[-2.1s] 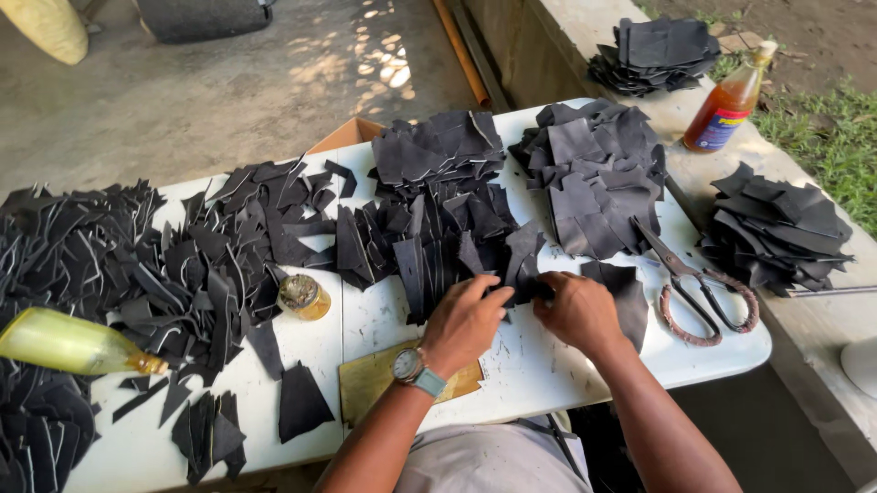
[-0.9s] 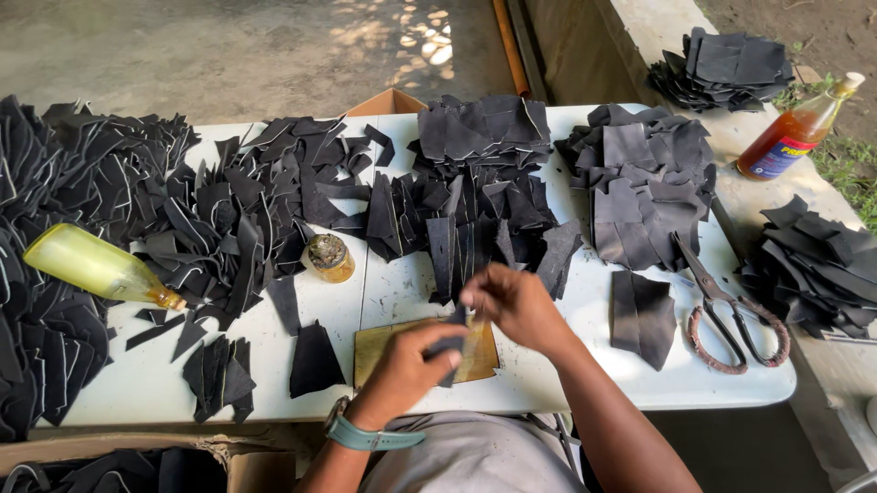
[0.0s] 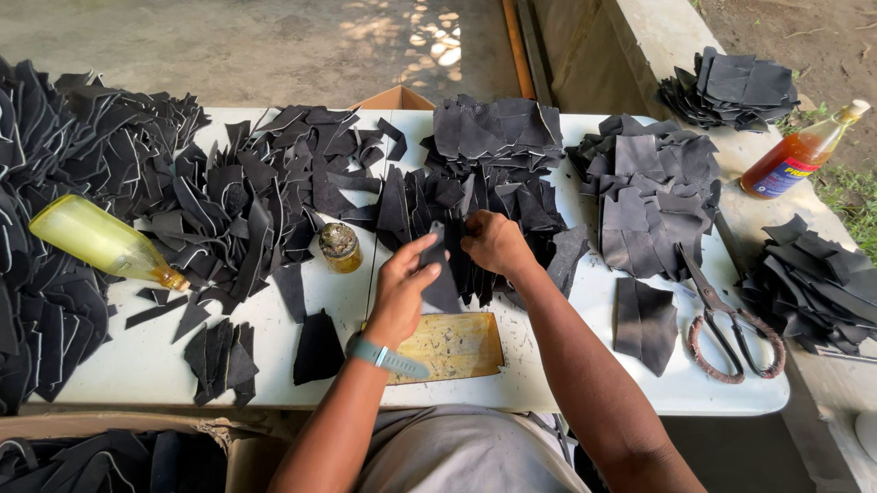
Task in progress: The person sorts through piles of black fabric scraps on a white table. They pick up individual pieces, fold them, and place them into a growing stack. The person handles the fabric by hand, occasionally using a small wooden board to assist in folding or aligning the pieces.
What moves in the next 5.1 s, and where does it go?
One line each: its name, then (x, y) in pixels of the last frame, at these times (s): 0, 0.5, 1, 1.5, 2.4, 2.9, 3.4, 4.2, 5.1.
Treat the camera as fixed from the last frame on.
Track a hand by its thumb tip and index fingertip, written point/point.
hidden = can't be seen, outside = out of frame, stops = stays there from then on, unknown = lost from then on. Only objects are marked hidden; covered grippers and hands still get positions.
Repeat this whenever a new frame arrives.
wide black fabric scrap: (437, 274) (451, 254) (430, 338) (433, 344) (391, 357) (390, 359) (389, 357) (389, 357) (390, 346)
narrow dark gray fabric strip: hidden (508, 221) (462, 337) (457, 337) (436, 340) (427, 344) (408, 341) (409, 344) (417, 339)
left hand: (436, 271)/(435, 240) (455, 253)/(453, 233) (431, 330)/(433, 292) (433, 341)/(429, 299) (383, 348)/(386, 310) (382, 353)/(386, 315) (381, 356)/(379, 309) (382, 355)/(378, 307) (390, 328)/(387, 292)
right hand: (467, 242)/(471, 226) (521, 209)/(520, 208) (472, 322)/(467, 318) (465, 324)/(459, 318) (444, 327)/(444, 310) (435, 328)/(440, 309) (413, 327)/(413, 311) (413, 330)/(417, 310) (428, 326)/(420, 312)

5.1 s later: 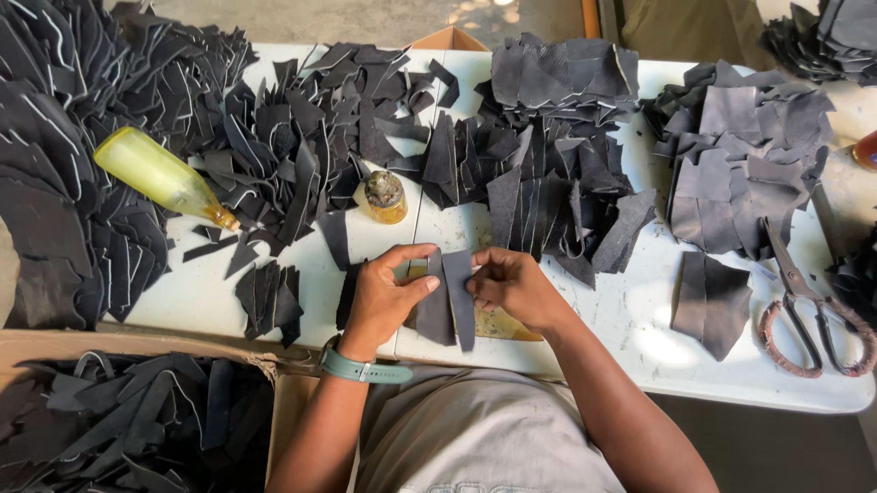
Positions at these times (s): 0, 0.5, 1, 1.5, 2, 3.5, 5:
wide black fabric scrap: (433, 301) (471, 330) (465, 328) (489, 327) (483, 320) (491, 312) (495, 309)
narrow dark gray fabric strip: (460, 297) (522, 328) (533, 326) (541, 319) (518, 316) (525, 314) (527, 304)
left hand: (434, 283)/(433, 247) (482, 297)/(492, 264) (492, 287)/(504, 268) (490, 280)/(492, 269) (494, 267)/(481, 240) (503, 278)/(485, 250) (507, 283)/(497, 250)
right hand: (473, 285)/(465, 270) (504, 289)/(497, 283) (516, 281)/(510, 280) (528, 263)/(520, 265) (514, 271)/(511, 270) (524, 273)/(518, 271) (526, 286)/(533, 293)

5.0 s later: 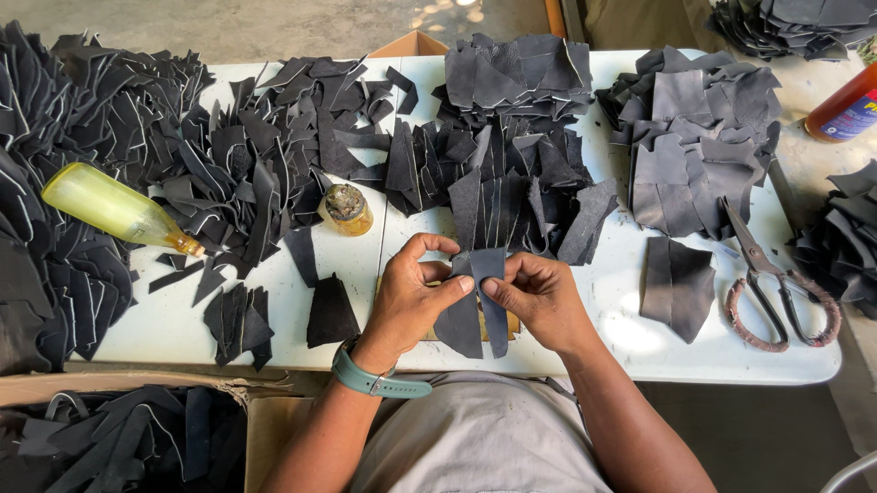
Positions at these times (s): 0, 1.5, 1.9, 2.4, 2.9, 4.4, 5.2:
wide black fabric scrap: (459, 310) (458, 306) (452, 284) (453, 277) (458, 276) (445, 271) (435, 292)
narrow dark gray fabric strip: (492, 301) (485, 299) (482, 284) (487, 278) (492, 276) (478, 272) (455, 271)
left hand: (469, 283)/(457, 250) (466, 297)/(455, 265) (468, 302)/(463, 276) (466, 305)/(468, 274) (472, 304)/(463, 268) (469, 296)/(459, 261) (440, 305)/(432, 258)
right hand: (489, 284)/(497, 291) (486, 300)/(483, 274) (487, 286)/(487, 258) (492, 306)/(490, 286) (492, 311)/(490, 286) (484, 294)/(486, 280) (449, 309)/(443, 268)

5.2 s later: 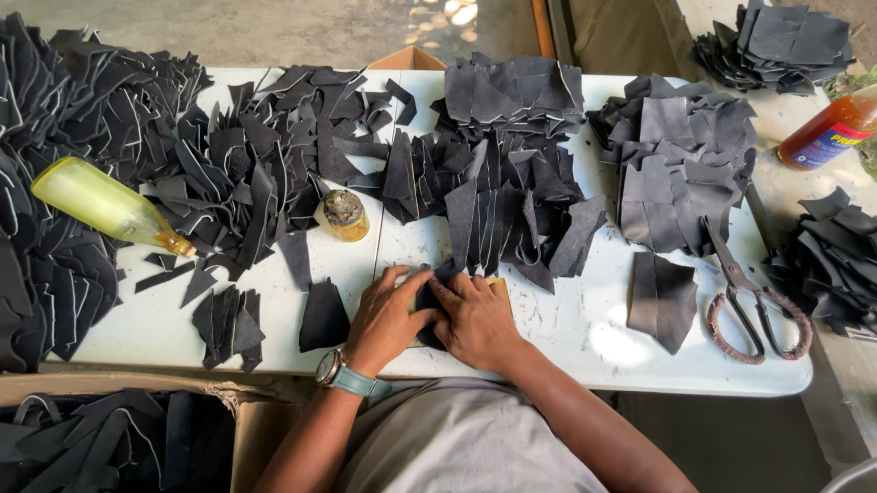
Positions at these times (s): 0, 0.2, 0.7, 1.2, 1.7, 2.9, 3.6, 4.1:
left hand: (432, 317)/(426, 270) (432, 319)/(419, 271) (435, 328)/(418, 272) (434, 328)/(417, 272) (435, 326)/(416, 270) (437, 318)/(411, 267) stops
right hand: (441, 322)/(436, 280) (456, 342)/(442, 302) (460, 346)/(442, 307) (451, 342)/(443, 305) (462, 354)/(456, 284) (496, 370)/(475, 297) (443, 324)/(438, 263) (432, 314)/(429, 256)

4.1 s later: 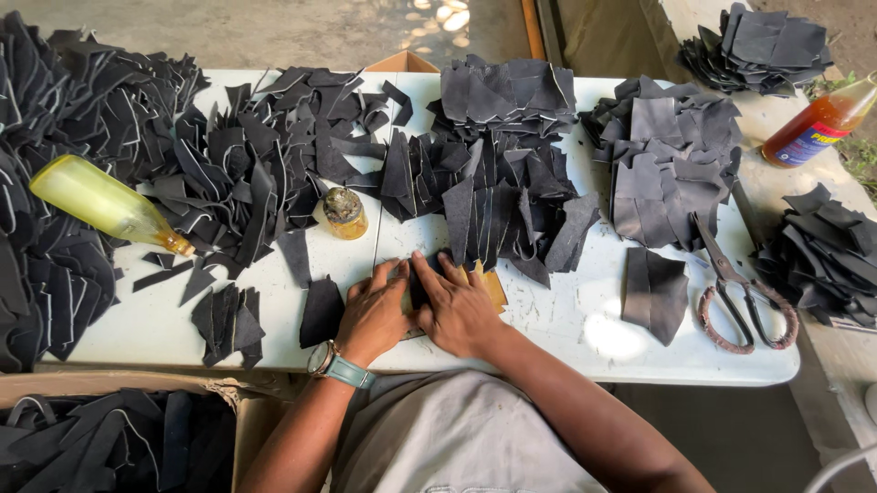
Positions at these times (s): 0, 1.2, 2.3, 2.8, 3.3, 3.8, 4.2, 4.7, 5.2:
wide black fabric scrap: (417, 290) (426, 294) (432, 311) (431, 315) (421, 322) (448, 321) (471, 315) (674, 287) (669, 292)
narrow dark gray fabric strip: (437, 274) (445, 290) (451, 306) (451, 310) (444, 315) (470, 315) (492, 311) (693, 281) (687, 295)
left hand: (425, 316)/(402, 265) (430, 312)/(402, 260) (423, 302)/(413, 285) (431, 287)/(420, 275) (416, 286)/(412, 276) (447, 290)/(444, 281) (468, 288)/(466, 276) (435, 279)/(427, 264) (467, 239)/(446, 207)
right hand: (428, 311)/(424, 253) (496, 362)/(471, 303) (485, 357)/(472, 324) (472, 332)/(459, 278) (472, 306)/(469, 279) (467, 343)/(462, 310) (487, 322)/(476, 318) (670, 297)/(725, 248) (625, 254)/(629, 234)

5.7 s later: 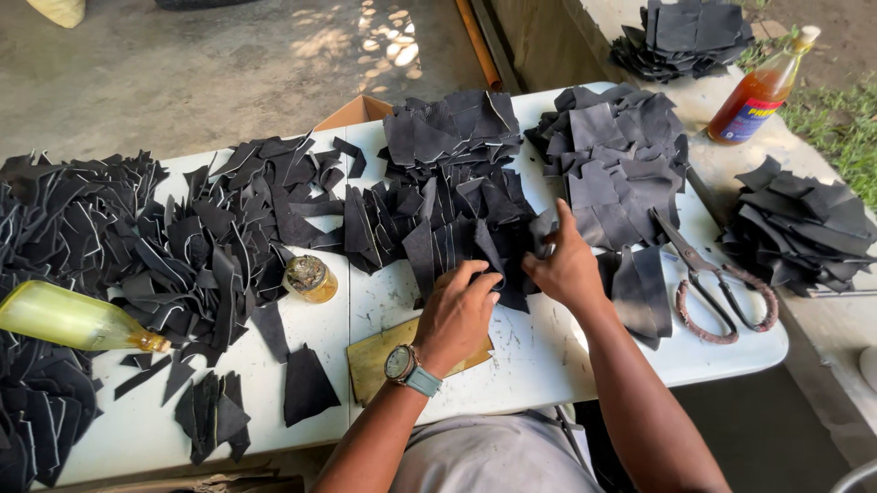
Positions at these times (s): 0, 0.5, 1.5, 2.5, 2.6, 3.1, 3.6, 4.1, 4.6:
angular dark gray fabric scrap: (543, 236) (554, 238) (587, 242) (527, 257) (527, 257) (527, 257) (527, 257) (516, 251) (524, 248)
long pointed black fabric strip: hidden hidden hidden (509, 378) (501, 377) (402, 303) (340, 285) (388, 328) (383, 286)
curved black fabric scrap: hidden hidden hidden (496, 327) (473, 366) (439, 383) (471, 372) (526, 288) (549, 293)
left hand: (496, 293)/(496, 273) (536, 282)/(537, 263) (517, 241)/(521, 229) (468, 345)/(481, 350) (462, 350)/(472, 348) (421, 333)/(407, 323) (364, 307)/(352, 294) (382, 327)/(374, 311) (387, 282)/(386, 288)
right hand: (527, 261)/(569, 198) (552, 263)/(571, 221) (612, 266)/(616, 233) (545, 282)/(545, 268) (539, 291)/(537, 272) (525, 310)/(511, 285) (454, 367)/(440, 352) (521, 263)/(519, 233) (436, 302)/(436, 257)

